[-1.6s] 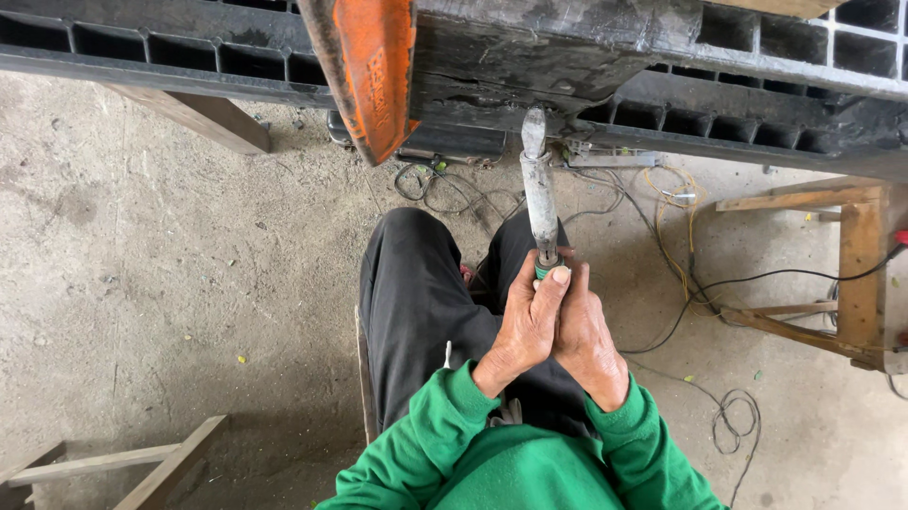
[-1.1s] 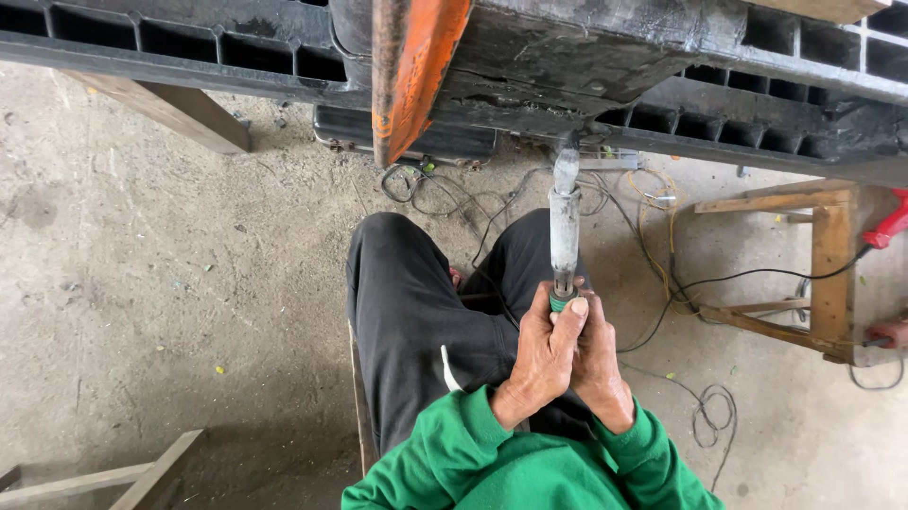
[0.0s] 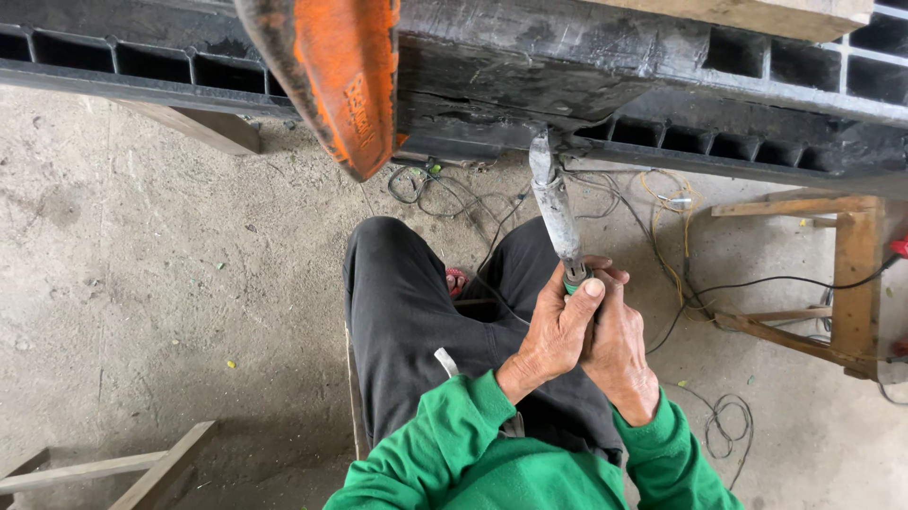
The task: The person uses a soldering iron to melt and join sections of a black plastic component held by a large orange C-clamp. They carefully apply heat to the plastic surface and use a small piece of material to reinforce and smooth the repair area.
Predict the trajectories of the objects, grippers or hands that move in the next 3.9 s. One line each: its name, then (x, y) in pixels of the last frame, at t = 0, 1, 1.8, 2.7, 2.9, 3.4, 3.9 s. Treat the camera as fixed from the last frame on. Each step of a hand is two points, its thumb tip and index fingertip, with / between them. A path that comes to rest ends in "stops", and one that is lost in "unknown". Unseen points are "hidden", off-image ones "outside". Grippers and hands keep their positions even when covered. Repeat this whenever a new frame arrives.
right hand: (575, 300)/(591, 272) (568, 295)/(593, 254) (570, 295)/(591, 255) (565, 293)/(585, 256) (559, 295)/(580, 258) (559, 299)/(578, 265) (557, 307)/(576, 274)

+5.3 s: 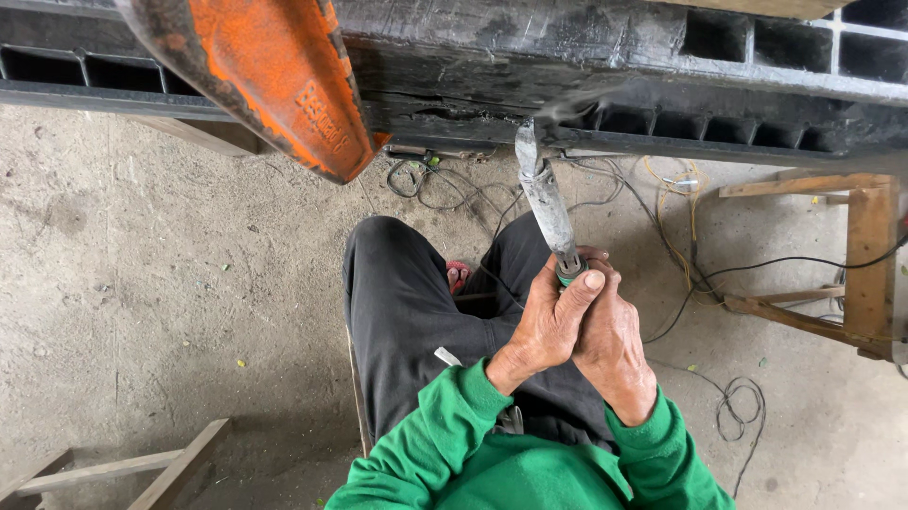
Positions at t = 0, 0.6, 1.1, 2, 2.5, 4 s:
left hand: (597, 278)/(601, 258) (596, 279)/(601, 259) (596, 279)/(600, 261) (591, 288)/(595, 267) (611, 274)/(619, 256) (615, 271)/(620, 261)

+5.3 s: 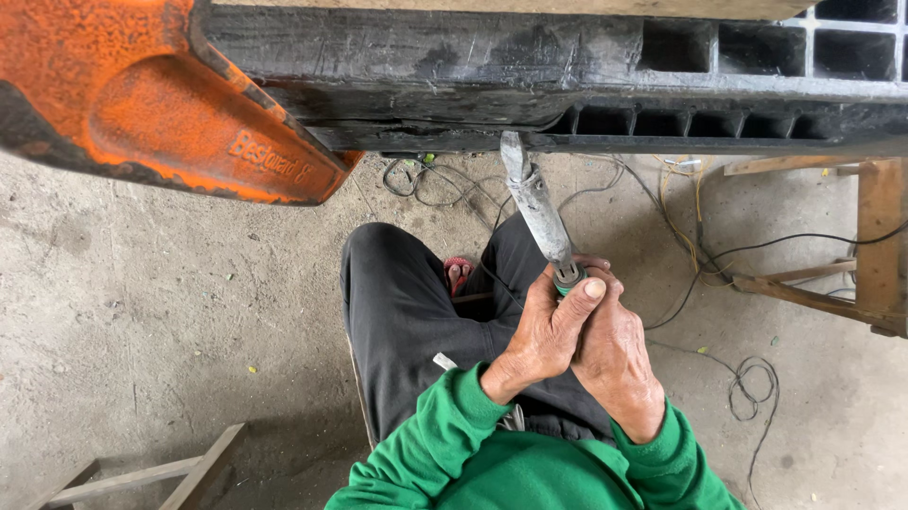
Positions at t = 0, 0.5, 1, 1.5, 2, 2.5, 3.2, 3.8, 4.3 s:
soldering iron with green and black handle: (560, 256) (552, 263) (585, 268) (592, 258) (595, 248) (592, 245) (589, 245) (589, 246) (586, 255)
left hand: (596, 285)/(605, 270) (586, 315)/(588, 274) (624, 314)/(631, 271) (628, 296)/(646, 268) (639, 279)/(644, 246) (634, 278)/(637, 244) (634, 274)/(632, 242) (633, 278)/(631, 246) (627, 288)/(627, 260)
right hand: (567, 309)/(590, 266) (566, 324)/(577, 281) (611, 321)/(620, 281) (615, 305)/(632, 270) (616, 299)/(631, 263) (608, 296)/(622, 254) (603, 296)/(618, 254) (598, 298)/(617, 257) (592, 313)/(611, 270)

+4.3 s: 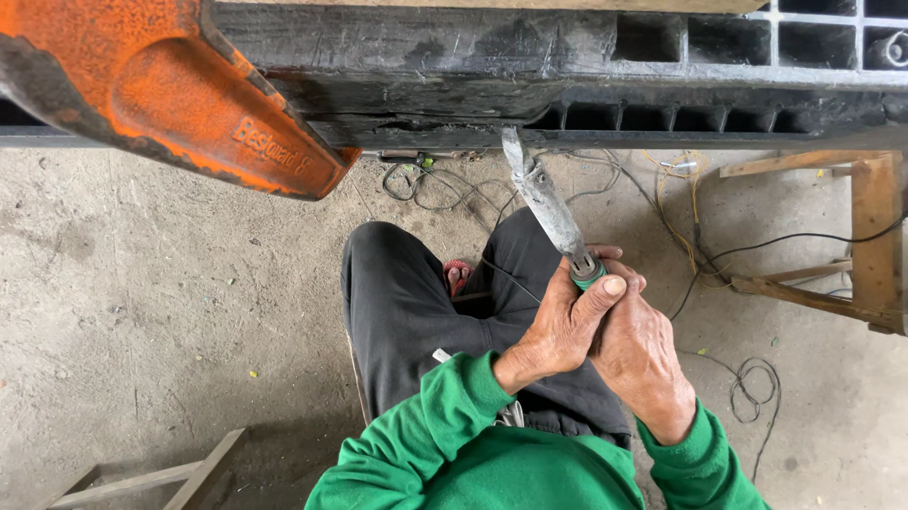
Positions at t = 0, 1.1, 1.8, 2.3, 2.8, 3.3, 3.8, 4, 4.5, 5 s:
soldering iron with green and black handle: (576, 252) (539, 274) (570, 282) (599, 295) (569, 273) (580, 284) (586, 284) (586, 285) (551, 291) (626, 221)
small crumpled gray rag: hidden hidden outside outside (446, 43) (400, 118) (443, 114) (532, 141) (359, 202) (455, 235)
left hand: (615, 282)/(617, 256) (566, 318)/(577, 293) (593, 333)/(624, 297) (589, 293)/(574, 268) unknown
right hand: (585, 309)/(603, 266) (542, 340)/(558, 309) (569, 336)/(604, 293) (584, 350)/(575, 309) (564, 330)/(553, 295) (570, 333)/(562, 301) (578, 332)/(567, 303) (576, 332)/(567, 303) (560, 339)/(574, 297) (683, 298)/(689, 214)

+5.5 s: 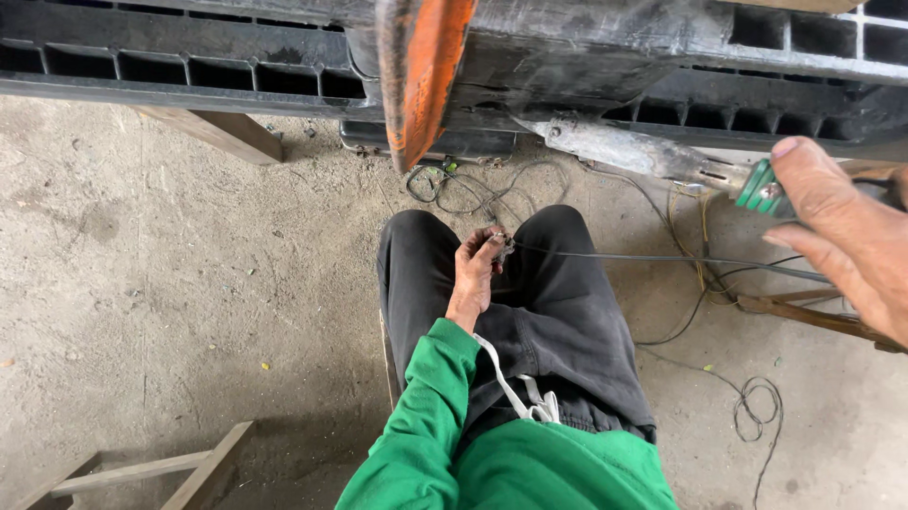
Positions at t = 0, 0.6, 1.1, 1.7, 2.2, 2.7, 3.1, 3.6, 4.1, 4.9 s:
soldering iron with green and black handle: (709, 173) (675, 136) (660, 150) (622, 154) (611, 161) (616, 181) (628, 207) (636, 220) (619, 245) (592, 262)
small crumpled gray rag: (499, 244) (428, 214) (422, 164) (419, 167) (412, 165) (410, 168) (408, 168) (406, 168) (398, 176) (401, 177)
left hand: (499, 237)/(502, 233) (449, 214)/(421, 187) (448, 133)/(401, 122) (443, 132)/(406, 130) (440, 129)/(400, 127) (440, 135)/(402, 131) (442, 144)/(406, 141) (441, 142)/(406, 143) (436, 148)/(399, 149) (443, 146)/(407, 145)
right hand: (771, 269)/(746, 238) (854, 159)/(777, 131) (807, 218)/(731, 105) (749, 242)/(683, 129) (736, 255)/(658, 155) (725, 296)/(666, 183) (725, 334)/(666, 229) (688, 328)/(709, 230) (613, 333)/(668, 341) (583, 349)/(619, 345)

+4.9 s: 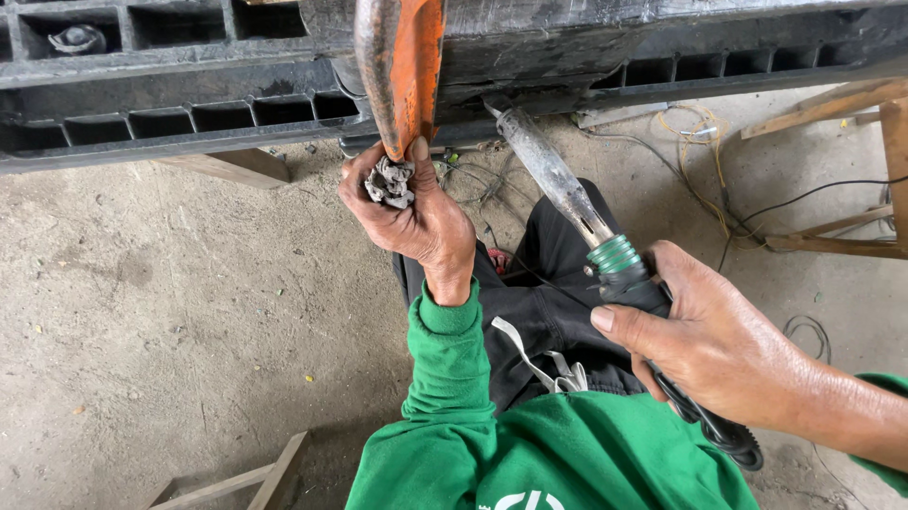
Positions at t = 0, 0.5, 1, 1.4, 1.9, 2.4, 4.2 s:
soldering iron with green and black handle: (593, 229) (584, 230) (669, 232) (697, 230) (719, 190) (720, 140) (629, 237)
small crumpled gray rag: (390, 183) (388, 180) (385, 175) (371, 173) (437, 222) (498, 165) hidden
left hand: (423, 143)/(387, 150) (421, 142)/(383, 146) (417, 135)/(379, 142) (405, 134)/(364, 142) (462, 167)/(430, 176) (530, 152)/(514, 149) outside
right hand: (600, 318)/(636, 307) (588, 316)/(609, 297) (710, 317)/(729, 280) (748, 307)/(745, 265) (776, 244)/(786, 225) (804, 184)/(815, 164) (650, 330)/(598, 302)

